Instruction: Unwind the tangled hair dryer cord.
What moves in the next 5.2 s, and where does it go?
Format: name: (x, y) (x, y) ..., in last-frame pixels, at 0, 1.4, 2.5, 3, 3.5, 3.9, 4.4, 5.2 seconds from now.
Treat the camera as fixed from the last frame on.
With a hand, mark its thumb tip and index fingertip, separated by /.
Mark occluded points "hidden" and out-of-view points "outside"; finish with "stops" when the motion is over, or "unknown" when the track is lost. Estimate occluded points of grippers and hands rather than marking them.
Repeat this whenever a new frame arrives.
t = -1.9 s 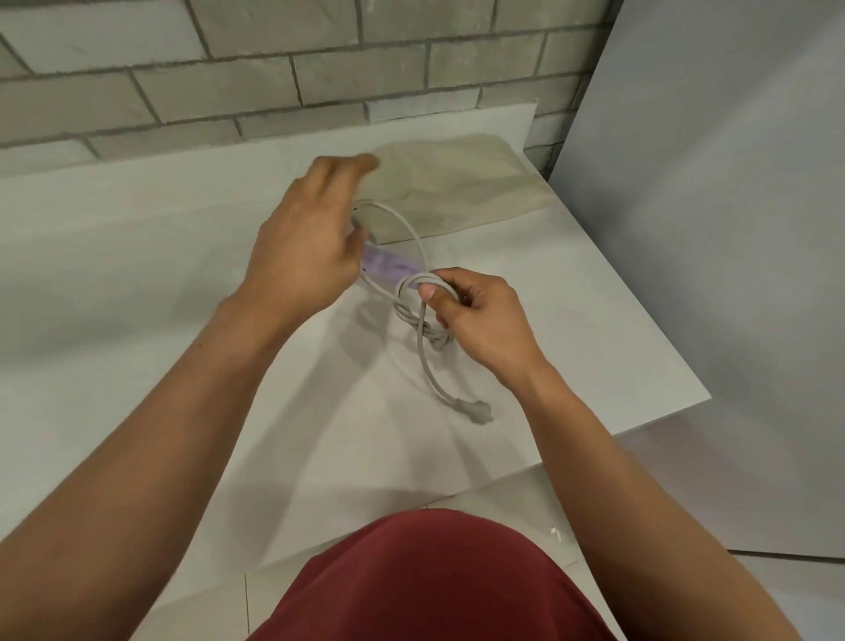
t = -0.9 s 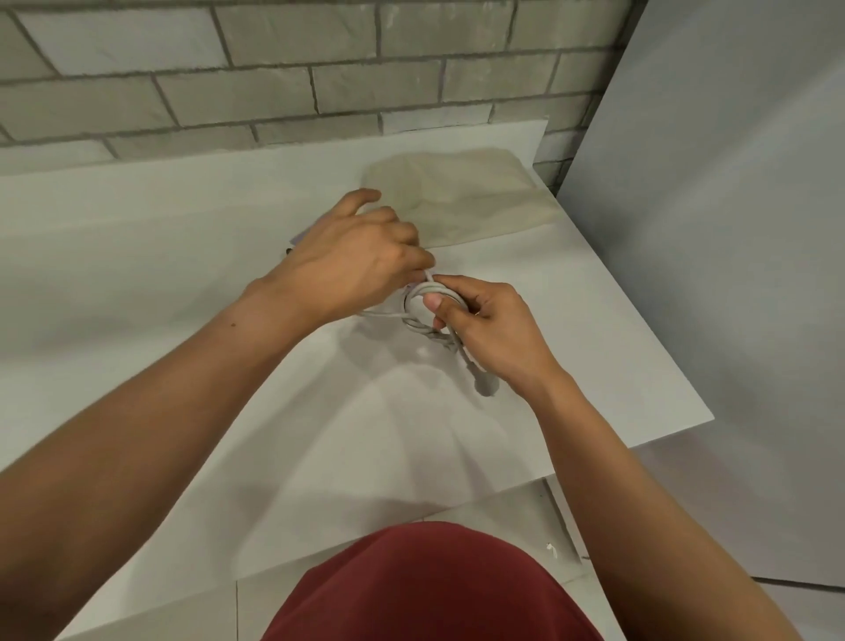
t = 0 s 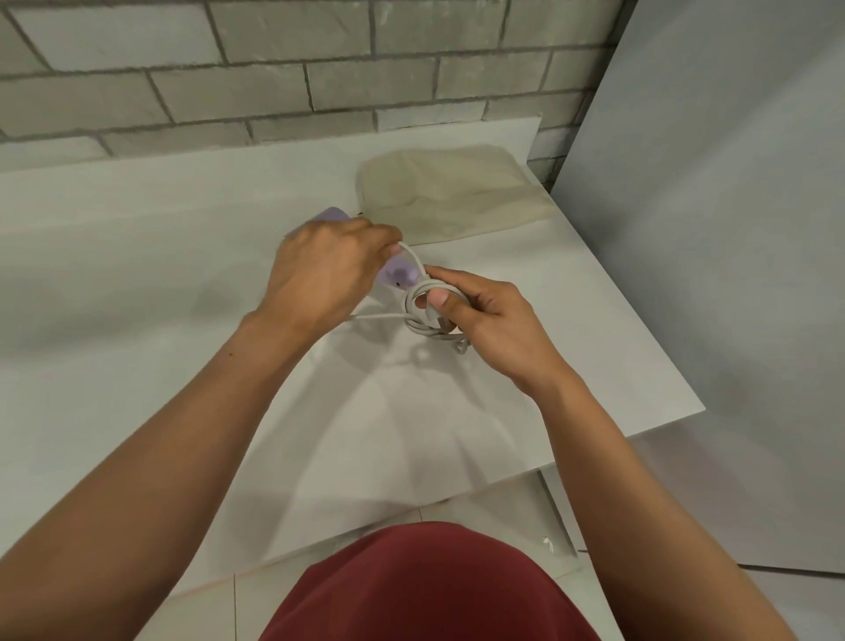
purple hair dryer with grey cord: (407, 283) (408, 285) (423, 309) (424, 305) (416, 307) (418, 299) (424, 286) (427, 281)
left hand: (400, 240)/(387, 249) (327, 266)/(331, 277) (431, 327)/(419, 307) (408, 315)/(422, 308) (430, 319)/(425, 317) (435, 312)/(428, 303) (421, 300)/(418, 302) (428, 291)/(429, 297)
right hand: (436, 292)/(419, 272) (452, 296)/(442, 285) (456, 325)/(450, 284) (463, 296)/(458, 281) (446, 296)/(438, 283) (442, 287)/(443, 288) (489, 251)/(485, 225) (493, 237)/(489, 229)

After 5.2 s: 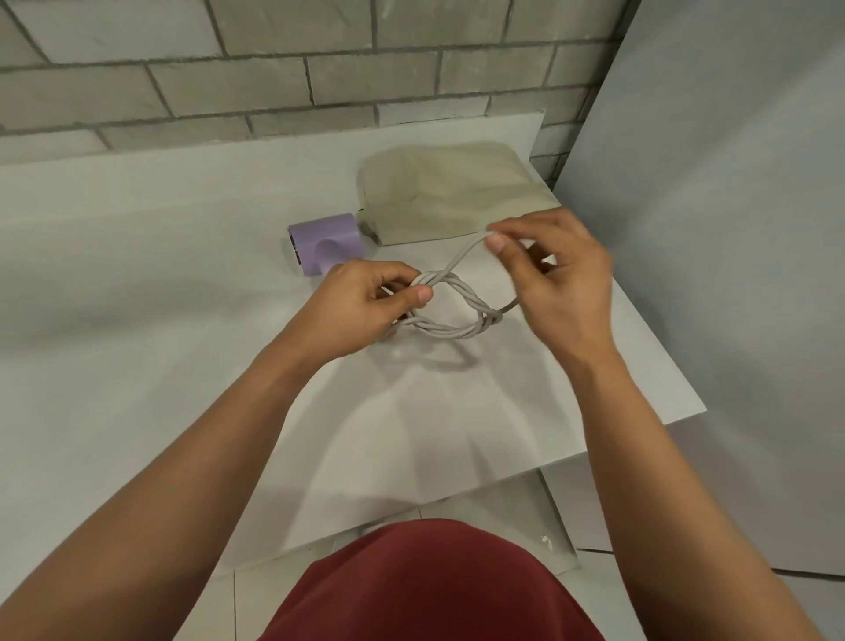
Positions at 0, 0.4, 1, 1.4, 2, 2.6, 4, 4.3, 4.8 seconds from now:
purple hair dryer with grey cord: (428, 279) (430, 285) (427, 277) (430, 275) (419, 278) (415, 288) (396, 302) (386, 308) (378, 355)
left hand: (429, 289)/(429, 295) (426, 293)/(425, 306) (428, 288)/(423, 305) (428, 284)/(423, 308) (418, 290)/(408, 315) (417, 299)/(397, 328) (389, 309)/(397, 314) (382, 321)/(391, 309) (385, 368)/(393, 346)
right hand: (495, 235)/(491, 227) (482, 273)/(450, 240) (501, 234)/(496, 230) (466, 276)/(447, 257) (514, 217)/(507, 195) (478, 226)/(472, 217) (515, 218)/(507, 215) (540, 256)/(535, 264) (534, 273)/(533, 279)

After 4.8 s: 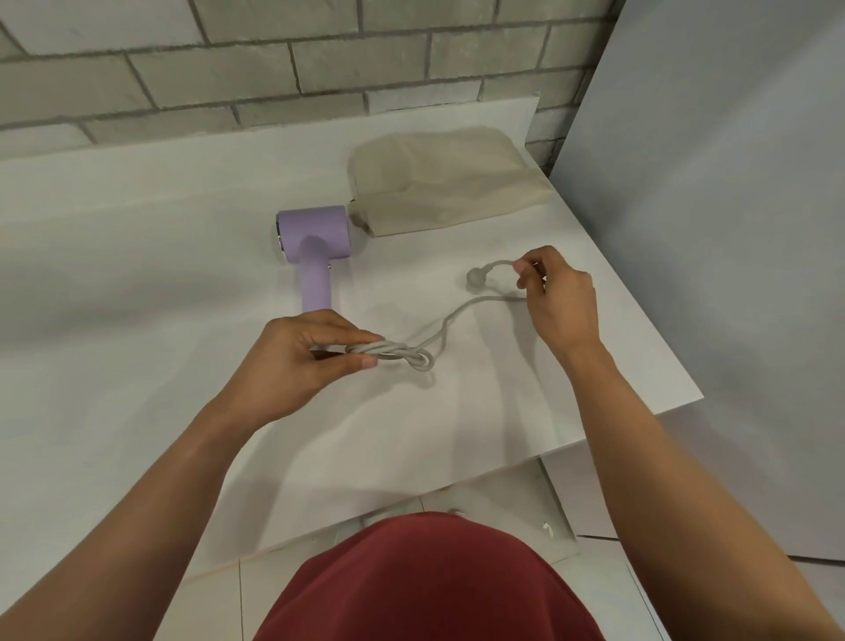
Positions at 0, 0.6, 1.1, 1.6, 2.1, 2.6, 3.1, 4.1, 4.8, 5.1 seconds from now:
purple hair dryer with grey cord: (367, 348) (391, 342) (389, 325) (384, 311) (376, 303) (380, 313) (380, 299) (343, 323) stops
left hand: (373, 361)/(381, 339) (382, 383)/(395, 373) (380, 370)/(392, 338) (389, 320)/(393, 321) (366, 269)/(366, 285) (398, 292)/(408, 303) (368, 248)/(380, 252) (357, 270)/(378, 236) (335, 243)/(350, 225) (362, 268)/(366, 272)
right hand: (526, 261)/(525, 267) (451, 304)/(439, 287) (417, 338)/(409, 329) (410, 323)/(418, 318) (412, 321)/(406, 308) (417, 315)/(408, 302) (419, 296)/(408, 284) (392, 306)/(388, 288) (392, 296)/(389, 273) (384, 296)/(380, 272)

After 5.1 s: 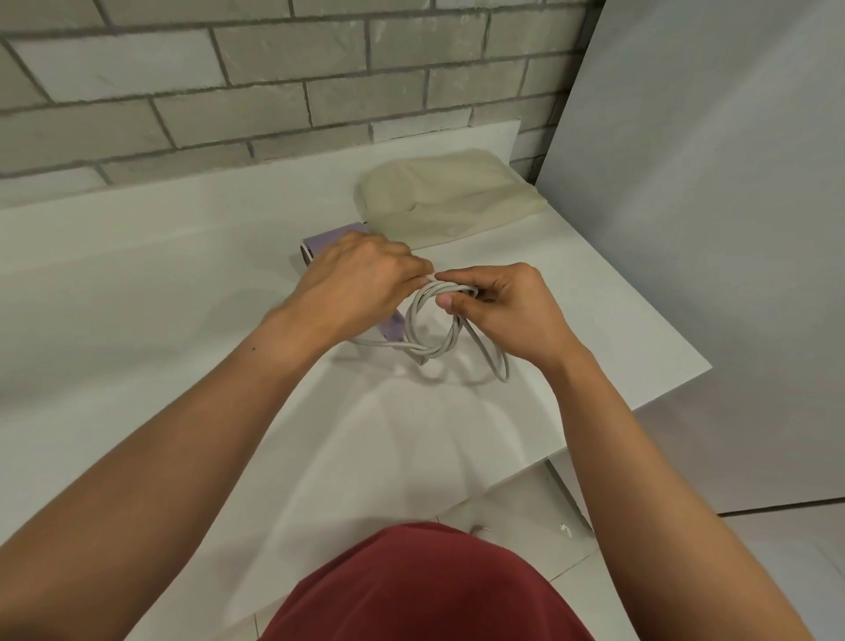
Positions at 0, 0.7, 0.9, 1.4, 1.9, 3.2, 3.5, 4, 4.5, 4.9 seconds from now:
purple hair dryer with grey cord: (400, 326) (399, 331) (401, 326) (396, 326) (398, 324) (399, 319) (412, 324) (408, 312) (421, 315) (418, 311)
left hand: (426, 273)/(420, 279) (420, 285)/(426, 268) (423, 268)/(411, 267) (377, 247)/(388, 209) (391, 242)/(385, 245) (377, 229)/(375, 230) (417, 301)/(435, 259) (394, 225)/(393, 225) (431, 269)/(429, 262) (412, 265)/(404, 270)
right hand: (443, 298)/(436, 277) (440, 302)/(430, 283) (446, 295)/(442, 273) (437, 302)/(432, 282) (445, 294)/(441, 272) (442, 285)/(434, 265) (447, 292)/(439, 274) (448, 277)/(443, 260) (462, 283)/(454, 265) (456, 278)/(445, 265)

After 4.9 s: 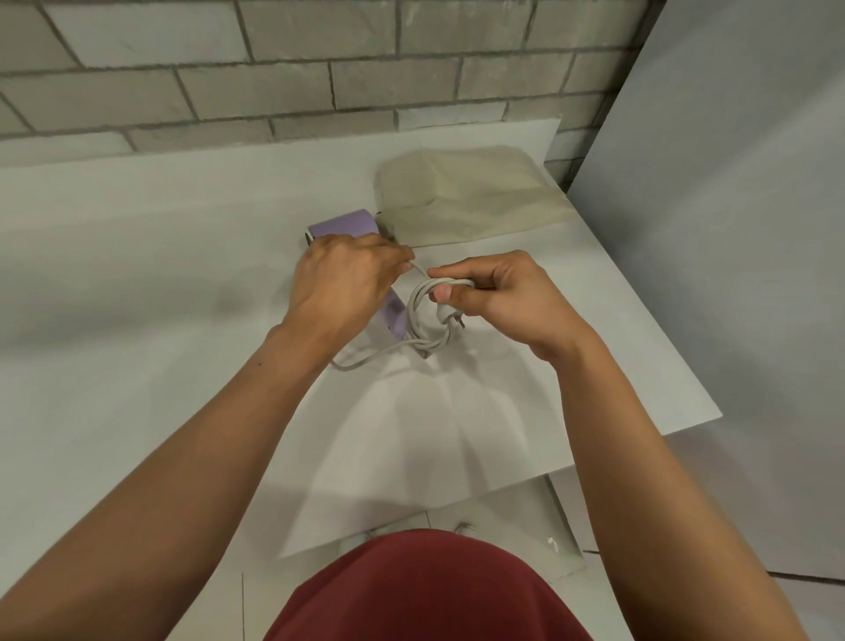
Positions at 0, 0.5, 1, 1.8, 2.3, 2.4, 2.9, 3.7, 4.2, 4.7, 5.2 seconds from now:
purple hair dryer with grey cord: (399, 319) (408, 323) (405, 316) (413, 319) (403, 328) (399, 331) (372, 345) (376, 309) (383, 325) (349, 309) (348, 316)
left hand: (397, 271)/(393, 273) (420, 297)/(426, 289) (395, 273)/(397, 280) (330, 400)/(333, 389) (347, 421)/(343, 403) (350, 417)/(348, 398) (383, 427)/(379, 384) (366, 316)/(387, 295) (358, 325)/(371, 318) (327, 350)/(326, 321) (362, 326)/(352, 309)
right hand: (442, 290)/(433, 275) (446, 300)/(435, 288) (455, 284)/(443, 271) (470, 308)/(458, 296) (457, 319)/(450, 304) (452, 321)/(448, 307) (413, 360)/(417, 341) (424, 359)/(433, 287) (423, 320)/(417, 303) (447, 307)/(441, 290) (430, 311)/(419, 292)

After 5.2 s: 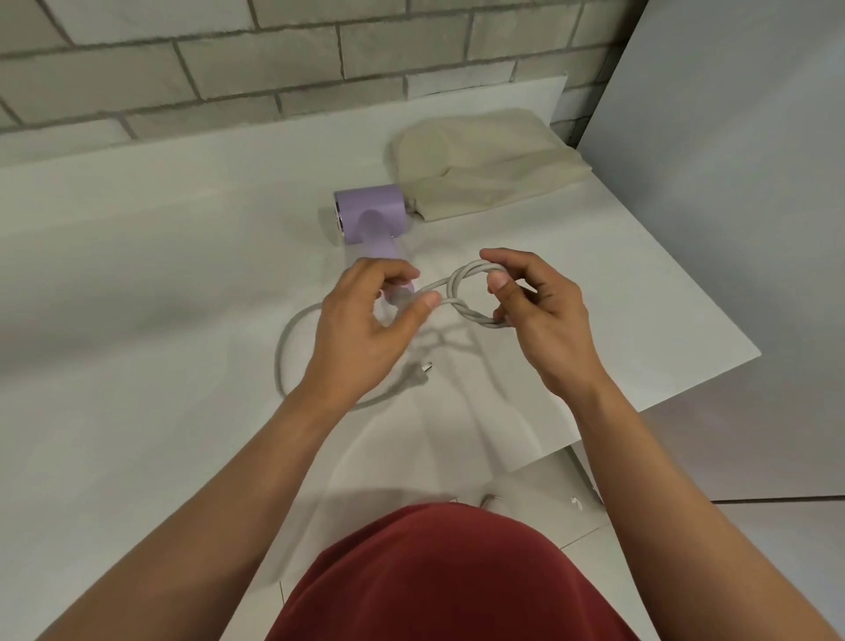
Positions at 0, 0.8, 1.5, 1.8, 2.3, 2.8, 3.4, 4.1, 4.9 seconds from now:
purple hair dryer with grey cord: (412, 287) (447, 288) (446, 283) (448, 283) (445, 273) (444, 277) (435, 275) (434, 286) (428, 286)
left hand: (432, 294)/(416, 278) (431, 292)/(432, 273) (454, 292)/(442, 276) (462, 290)/(453, 282) (449, 287)/(438, 284) (449, 289)/(438, 287) (438, 288)/(430, 283) (436, 300)/(423, 299) (430, 302)/(422, 294)
right hand: (496, 273)/(484, 254) (477, 274)/(470, 258) (468, 282)/(461, 251) (473, 273)/(470, 262) (494, 249)/(505, 247) (468, 273)/(458, 249) (517, 215)/(514, 193) (510, 197)/(512, 191) (475, 239)/(476, 232)

